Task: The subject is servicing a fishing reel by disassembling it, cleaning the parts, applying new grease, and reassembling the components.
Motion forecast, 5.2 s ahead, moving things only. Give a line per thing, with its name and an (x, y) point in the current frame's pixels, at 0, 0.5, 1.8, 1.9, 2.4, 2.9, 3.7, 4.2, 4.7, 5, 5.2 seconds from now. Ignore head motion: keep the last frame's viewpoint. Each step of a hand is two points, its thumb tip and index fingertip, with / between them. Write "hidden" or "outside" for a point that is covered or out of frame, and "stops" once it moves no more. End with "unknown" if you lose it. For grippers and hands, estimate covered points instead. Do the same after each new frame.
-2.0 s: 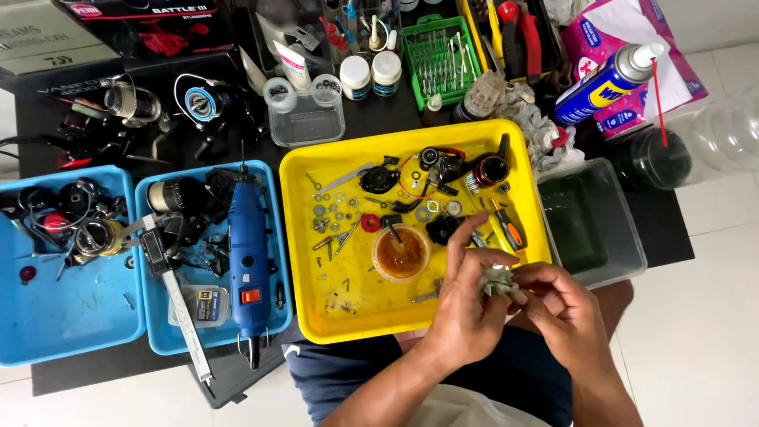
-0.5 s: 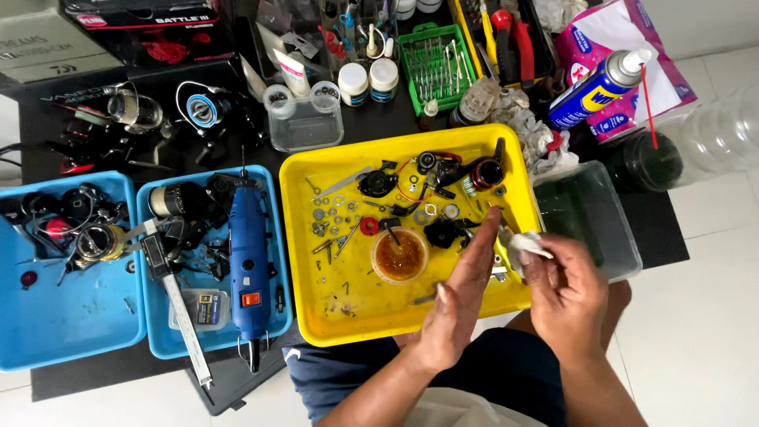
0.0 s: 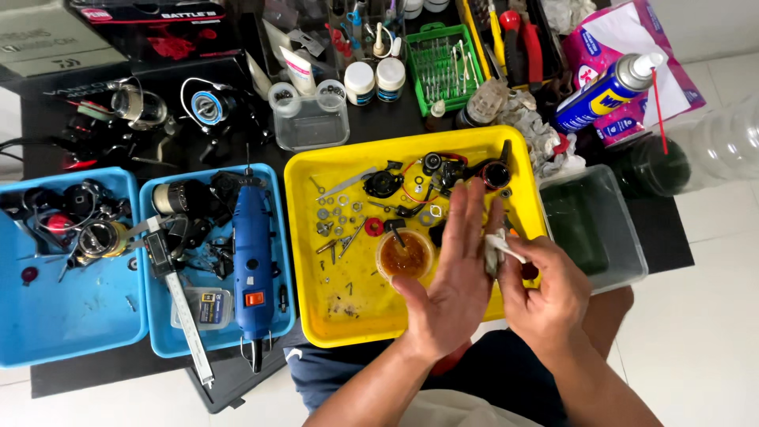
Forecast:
crumpled white tissue: (498, 249) (432, 276) (388, 343) (395, 307) (397, 325) (432, 247) (461, 305) (450, 236) (501, 251) (443, 302) (433, 267)
left hand: (395, 284)/(461, 191) (327, 262)/(381, 159) (331, 271)/(370, 179) (343, 298)/(395, 198) (452, 282)/(450, 206) (434, 261)/(425, 220) (434, 327)/(463, 312) (439, 268)/(470, 251) (478, 285)/(499, 268) (402, 243)/(417, 219) (426, 246)/(430, 218)
right hand: (510, 250)/(514, 244) (446, 273)/(449, 268) (414, 341)/(413, 316) (425, 289)/(423, 269) (425, 319)/(406, 293) (444, 263)/(441, 242) (447, 314)/(454, 182) (614, 251)/(453, 184) (618, 222)/(505, 161) (644, 247)/(517, 171) (622, 257)/(520, 168)

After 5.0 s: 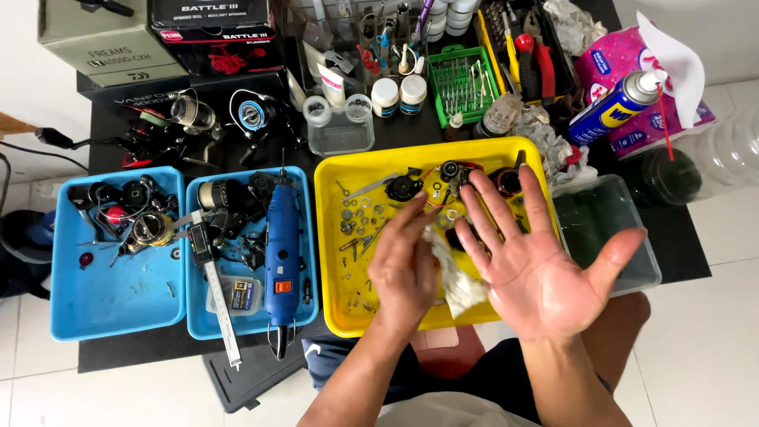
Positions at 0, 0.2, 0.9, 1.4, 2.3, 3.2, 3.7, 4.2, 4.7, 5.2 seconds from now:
crumpled white tissue: (455, 275) (449, 248) (522, 251) (480, 249) (512, 291) (481, 274) stops
black and red reel spool: (506, 181) (506, 181) (506, 181) (506, 181) (506, 181) (506, 181) (502, 186) (458, 208) (427, 218) (439, 242)
left hand: (420, 234)/(433, 211) (441, 238)/(445, 214) (528, 292)/(530, 268) (473, 250)/(468, 230) (499, 297)/(502, 279) (448, 310)/(453, 297) (395, 287)/(400, 275) (417, 239)/(423, 211) (429, 245)/(409, 207) (463, 257)/(430, 226)
right hand: (638, 235)/(523, 168) (617, 243)/(526, 166) (715, 280)/(685, 137) (586, 299)/(550, 221) (516, 292)/(516, 281) (506, 218)/(520, 204) (507, 196)/(509, 163) (475, 230)/(476, 169) (446, 244)/(439, 193) (470, 256)/(448, 213)

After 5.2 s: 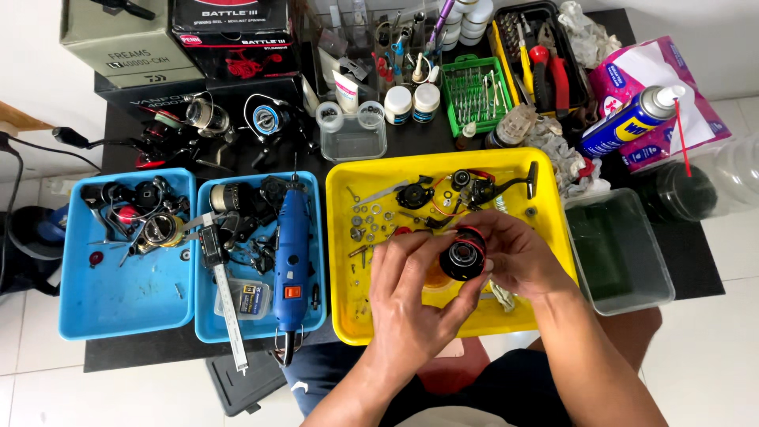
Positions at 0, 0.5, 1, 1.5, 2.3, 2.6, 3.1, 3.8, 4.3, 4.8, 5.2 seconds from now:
black and red reel spool: (464, 255) (455, 249) (348, 239) (327, 238) (313, 236) (316, 234) (321, 233) (329, 231) (322, 233) (314, 233) (314, 232)
small metal bearing: hidden hidden hidden hidden hidden hidden (386, 190) (404, 199) (393, 212) hidden hidden
left hand: (484, 269)/(452, 237) (452, 275)/(432, 233) (375, 255)/(343, 223) (354, 249)/(320, 226) (350, 245)/(314, 221) (352, 244)/(316, 221) (353, 247)/(319, 223) (359, 245)/(324, 221) (351, 245)/(317, 221) stops
right hand: (487, 267)/(465, 223) (475, 267)/(463, 215) (425, 248)/(422, 207) (397, 221)/(398, 211) (363, 211)/(358, 219) (359, 216)/(355, 226) (388, 192)/(386, 183) (412, 209)/(401, 192) (399, 214)/(390, 205) (366, 225)/(373, 233) (369, 210)/(371, 209)

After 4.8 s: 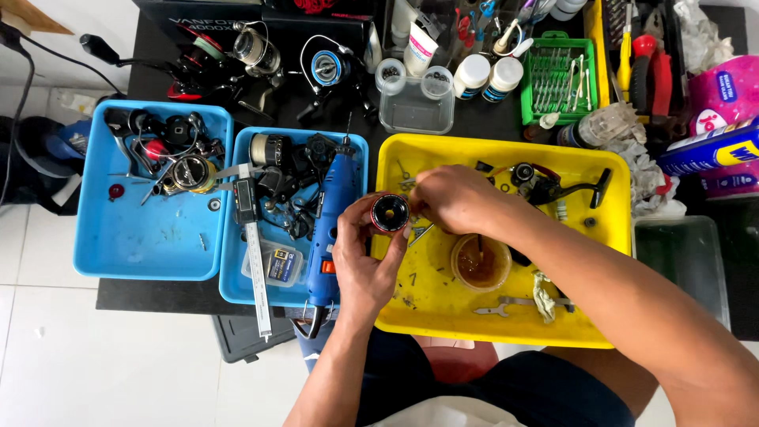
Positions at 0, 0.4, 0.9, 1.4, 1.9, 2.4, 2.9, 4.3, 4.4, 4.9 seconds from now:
black and red reel spool: (389, 212) (388, 211) (388, 210) (386, 210) (389, 211) (435, 244) (424, 273) (420, 263) stops
left hand: (409, 227)/(376, 195) (406, 227)/(374, 194) (407, 228)/(373, 195) (406, 227)/(373, 194) (407, 228)/(375, 195) (436, 255)/(415, 223) (385, 296)/(381, 266) (392, 262)/(392, 243) stops
right hand: (422, 206)/(427, 216) (422, 187)/(423, 187) (420, 190)/(423, 185) (418, 190)/(428, 180) (425, 181)/(428, 176) (431, 260)/(422, 219) (427, 266)/(419, 252) (411, 206)/(401, 194) (412, 208)/(401, 196) (411, 195)/(412, 186)

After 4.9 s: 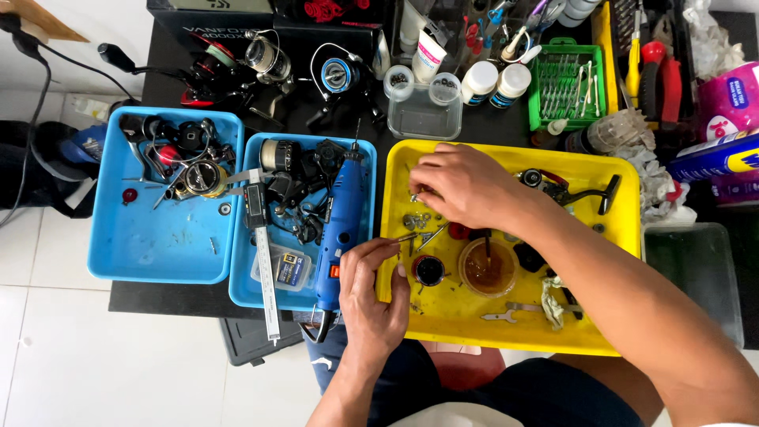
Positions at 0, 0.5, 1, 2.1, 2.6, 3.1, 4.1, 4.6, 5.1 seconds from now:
black-handled grease brush: (487, 248) (487, 248) (487, 248) (531, 254) (542, 267) (556, 307) (548, 315) (543, 314) (519, 287)
round silver toothed washer: hidden (491, 289) (479, 295) (479, 291) (484, 293) (501, 298) (504, 299) (503, 295) (454, 278)
left hand: (398, 265)/(397, 249) (497, 303)/(488, 274) (486, 306)/(483, 281) (484, 302)/(480, 277) (489, 300)/(488, 278) (504, 312)/(499, 288) (508, 309)/(504, 288) (505, 305)/(501, 280) (459, 285)/(456, 264)
right hand: (419, 201)/(419, 192) (500, 292)/(499, 303) (535, 279)/(536, 262) (515, 255)/(511, 245) (554, 268)/(544, 253) (581, 318)/(572, 299) (563, 328)/(554, 311) (565, 327)/(553, 311) (525, 294)/(521, 283)

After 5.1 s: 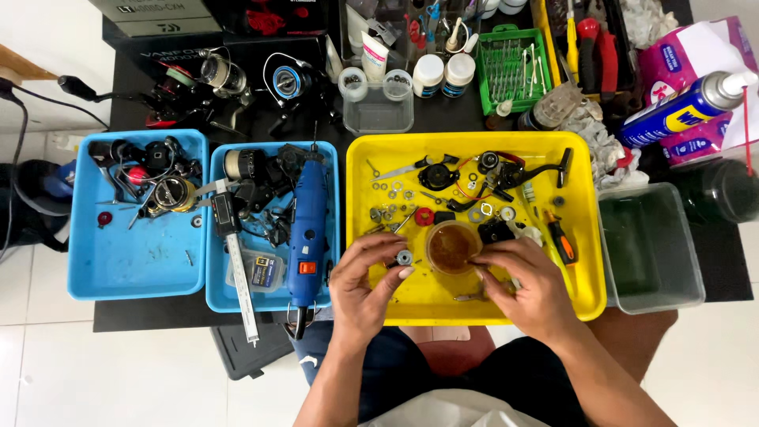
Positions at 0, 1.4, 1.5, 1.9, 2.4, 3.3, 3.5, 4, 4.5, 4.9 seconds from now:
black-handled grease brush: (474, 262) (474, 244) stops
round silver toothed washer: (404, 257) (368, 247) (369, 245) (368, 244) (367, 243) (374, 243) (393, 249) (449, 268) (462, 269) (464, 271)
thin small washer: hidden hidden hidden hidden hidden (379, 197) (424, 233) (453, 263) (462, 269) (464, 271)
left hand: (410, 264)/(404, 244) (373, 256)/(368, 240) (373, 253)/(369, 236) (372, 252)/(369, 235) (371, 251)/(368, 235) (380, 253)/(372, 232) (401, 257)/(392, 237) (455, 281)/(446, 256) (467, 282)/(464, 257) (469, 283)/(466, 258)
right hand: (482, 269)/(476, 258) (390, 171)/(392, 165) (389, 177)/(393, 171) (388, 185)/(395, 183) (380, 171)/(386, 167) (387, 198)/(383, 198) (431, 231)/(420, 229) (468, 268)/(461, 255) (477, 280)/(467, 264) (500, 284)/(491, 261)

